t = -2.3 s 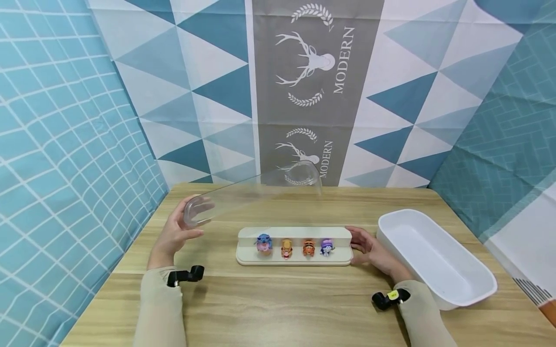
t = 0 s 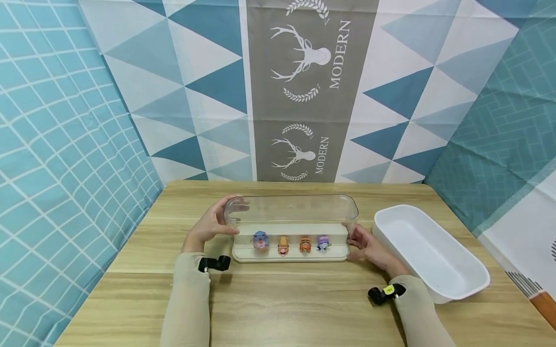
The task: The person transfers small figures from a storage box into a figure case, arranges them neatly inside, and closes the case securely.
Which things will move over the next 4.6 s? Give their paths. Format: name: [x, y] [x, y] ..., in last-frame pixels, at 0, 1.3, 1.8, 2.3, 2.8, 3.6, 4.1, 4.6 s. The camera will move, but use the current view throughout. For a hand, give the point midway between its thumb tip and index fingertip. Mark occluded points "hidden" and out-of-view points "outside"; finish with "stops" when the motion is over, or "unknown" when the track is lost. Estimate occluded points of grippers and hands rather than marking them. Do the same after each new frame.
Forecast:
clear plastic case cover: [291, 219] [293, 224] [292, 226] [291, 229] stops
left hand: [236, 215] [238, 220] [238, 222] [239, 225] stops

